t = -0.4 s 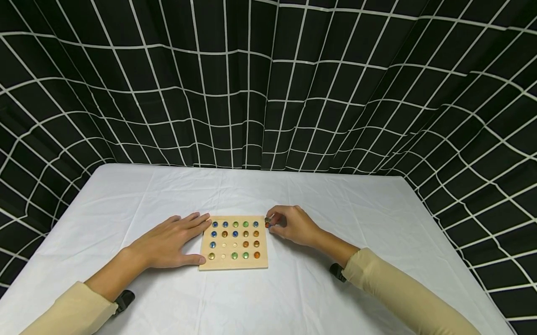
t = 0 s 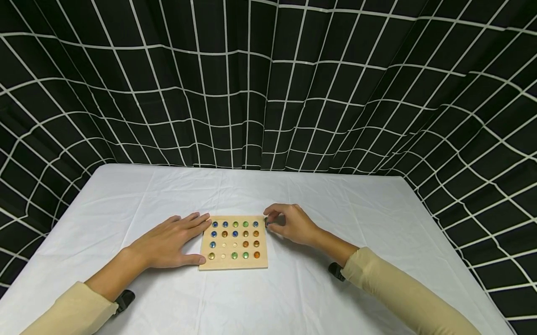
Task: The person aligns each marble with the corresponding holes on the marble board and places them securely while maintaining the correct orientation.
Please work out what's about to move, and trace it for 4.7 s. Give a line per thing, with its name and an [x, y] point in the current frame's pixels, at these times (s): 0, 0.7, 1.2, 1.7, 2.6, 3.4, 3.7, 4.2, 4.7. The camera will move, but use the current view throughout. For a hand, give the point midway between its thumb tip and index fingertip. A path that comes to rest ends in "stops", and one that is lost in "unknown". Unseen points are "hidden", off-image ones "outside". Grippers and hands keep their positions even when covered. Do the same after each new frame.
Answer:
blue glass marble: [267, 221] [255, 226] [241, 234] [235, 241] stops
right hand: [272, 222] [258, 225] [244, 232] [237, 239] [251, 220] [268, 215] stops

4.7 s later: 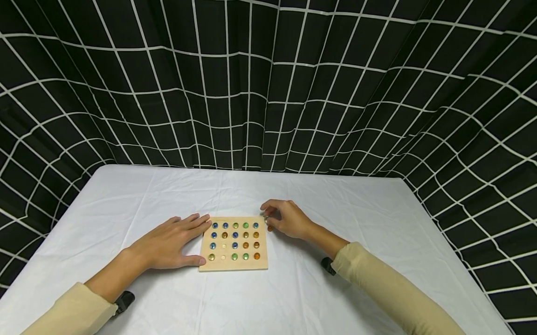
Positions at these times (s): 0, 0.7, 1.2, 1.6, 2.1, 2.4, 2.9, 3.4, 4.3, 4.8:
clear yellow-green glass marble: [266, 220] [247, 226] [234, 237] [225, 244] stops
right hand: [269, 216] [250, 224] [234, 235] [228, 242] [226, 242] [227, 239] [255, 225] [270, 225] [271, 227] [263, 227]

